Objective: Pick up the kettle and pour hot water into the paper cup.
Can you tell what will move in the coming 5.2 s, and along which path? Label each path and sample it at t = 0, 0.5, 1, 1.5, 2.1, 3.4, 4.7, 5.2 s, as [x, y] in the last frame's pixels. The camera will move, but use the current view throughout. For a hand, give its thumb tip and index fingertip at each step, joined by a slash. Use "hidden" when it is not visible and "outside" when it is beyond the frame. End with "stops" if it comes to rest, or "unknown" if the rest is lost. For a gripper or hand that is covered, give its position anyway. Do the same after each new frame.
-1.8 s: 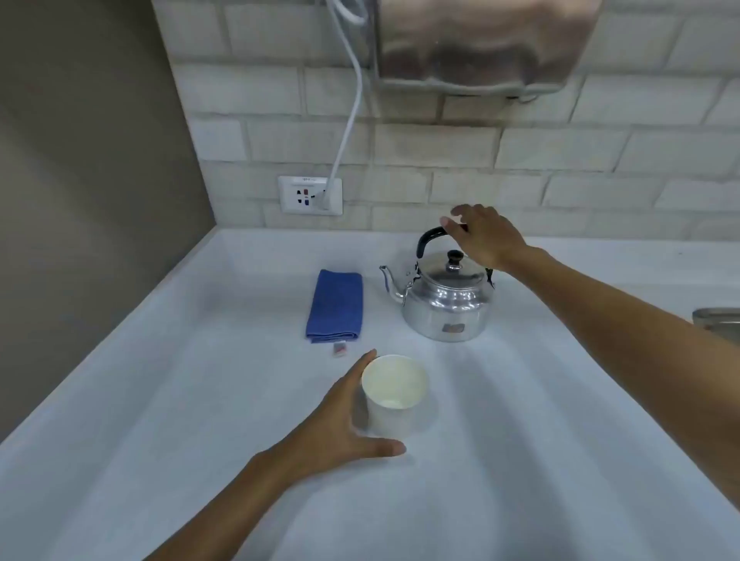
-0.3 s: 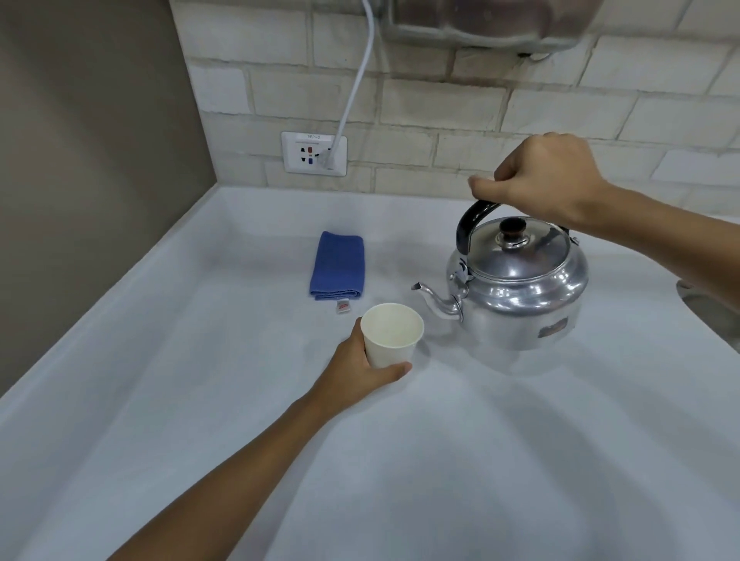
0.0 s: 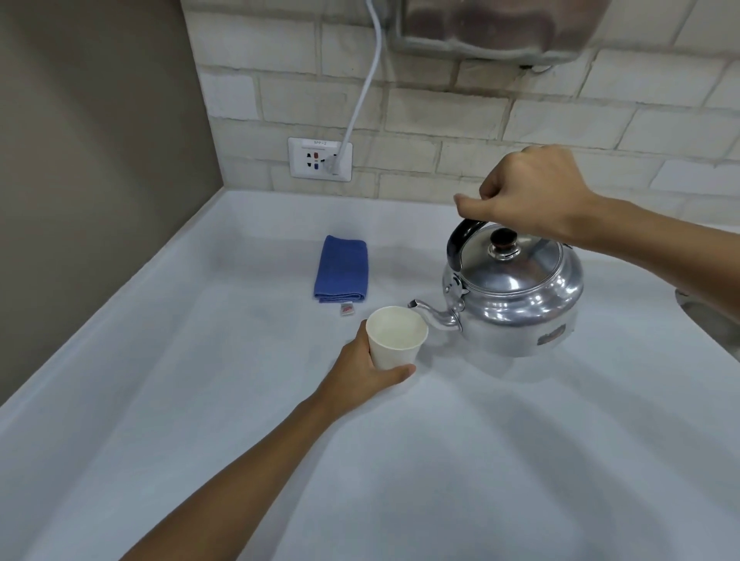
silver kettle with black handle: [512, 295] [516, 284] [519, 283] [517, 283] [519, 283] [528, 278] [536, 274] [536, 274]
right hand: [457, 194]/[516, 207] [446, 192]/[499, 208] [450, 192]/[511, 201] [447, 195]/[508, 201] [445, 195]/[506, 203] [452, 192]/[514, 196] [456, 189]/[520, 191] [454, 187]/[517, 190]

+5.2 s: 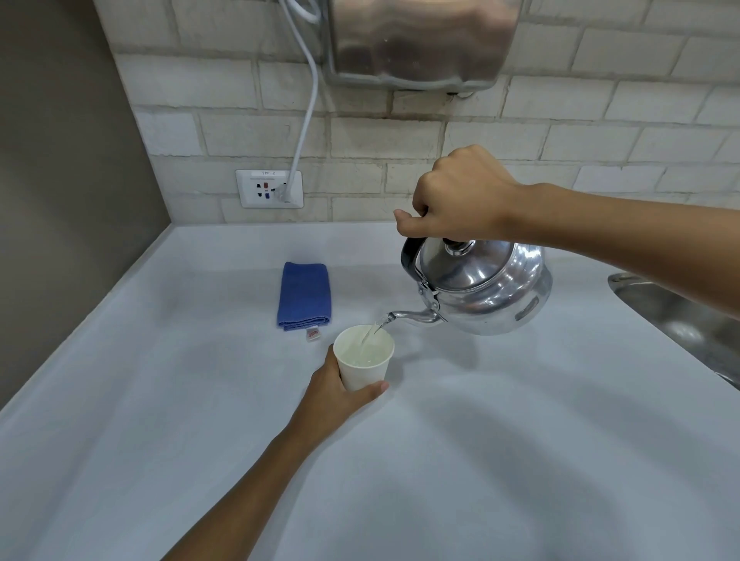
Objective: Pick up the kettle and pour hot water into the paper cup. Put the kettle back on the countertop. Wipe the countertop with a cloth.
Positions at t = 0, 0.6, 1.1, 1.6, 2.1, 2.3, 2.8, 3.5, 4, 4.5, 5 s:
silver kettle with black handle: [482, 280] [483, 278] [482, 280] [475, 305] [439, 284] [431, 276] stops
folded blue cloth: [304, 296] [304, 296] [304, 296] [304, 296] [304, 296] [304, 296] [304, 296] [304, 296] [305, 296] [315, 329] [323, 352]
left hand: [387, 383]/[355, 338] [388, 383]/[356, 339] [389, 383]/[357, 341] [391, 382]/[358, 342] [393, 383]/[362, 338] [393, 382]/[361, 337] [392, 383]/[361, 337] [297, 304]/[292, 286] [322, 286]/[308, 271] [323, 326]/[336, 304] [337, 360]/[349, 324]
right hand: [399, 208]/[454, 206] [399, 207]/[454, 205] [398, 211]/[454, 208] [432, 212]/[474, 227] [437, 200]/[460, 212] [429, 198]/[451, 209] [423, 201]/[441, 217] [424, 351]/[438, 321] stops

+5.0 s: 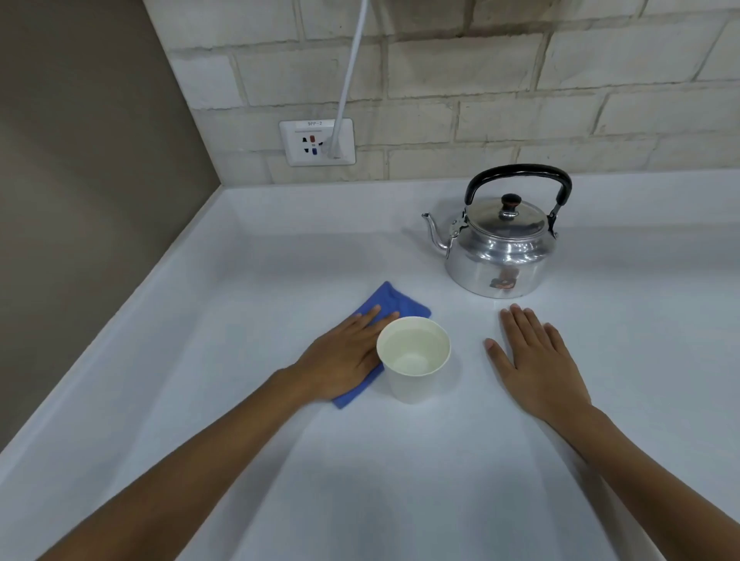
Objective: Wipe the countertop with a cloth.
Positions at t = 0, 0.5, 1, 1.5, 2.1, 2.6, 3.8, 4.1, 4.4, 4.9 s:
folded blue cloth: [370, 338] [346, 335] [307, 371] [276, 416] [314, 492] [333, 509] [495, 550] [577, 427] [604, 463] [535, 402]
left hand: [384, 348]/[399, 309] [364, 331]/[361, 298] [330, 360]/[317, 326] [300, 402]/[281, 365] [345, 480]/[319, 437] [368, 502]/[339, 461] [352, 396]/[333, 359] stops
right hand: [492, 342]/[508, 306] [492, 342]/[507, 308] [491, 343]/[508, 309] [491, 344]/[509, 309] [491, 345]/[510, 311] [491, 344]/[510, 310] [448, 519]/[462, 434] [538, 391]/[551, 349] [569, 445]/[562, 382] [501, 382]/[495, 338]

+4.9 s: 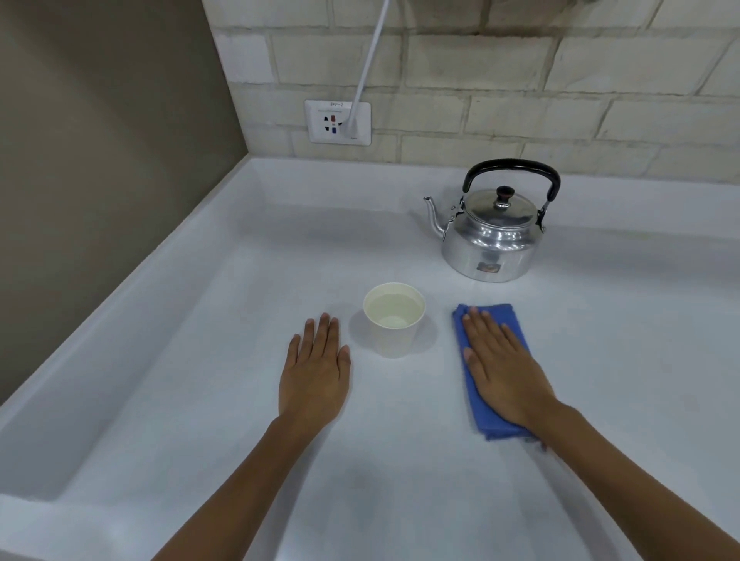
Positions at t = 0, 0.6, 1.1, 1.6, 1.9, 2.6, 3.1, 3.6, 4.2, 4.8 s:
folded blue cloth: [496, 369] [460, 335] [492, 372] [491, 395] [462, 434] [464, 433] [335, 443] [331, 402] [355, 318] [366, 267]
left hand: [341, 346]/[329, 313] [340, 345]/[329, 312] [341, 345]/[329, 312] [341, 346]/[329, 313] [337, 344]/[327, 315] [485, 400]/[461, 354] [362, 417]/[348, 379] [354, 379]/[347, 338] [377, 310]/[381, 273] [383, 252]/[384, 232]
right hand: [470, 349]/[470, 312] [429, 324]/[415, 292] [467, 360]/[452, 324] [464, 370]/[469, 330] [428, 399]/[438, 355] [495, 326]/[499, 300] [494, 329]/[497, 301] [495, 330]/[498, 301] [494, 326]/[497, 299] [492, 327]/[496, 296]

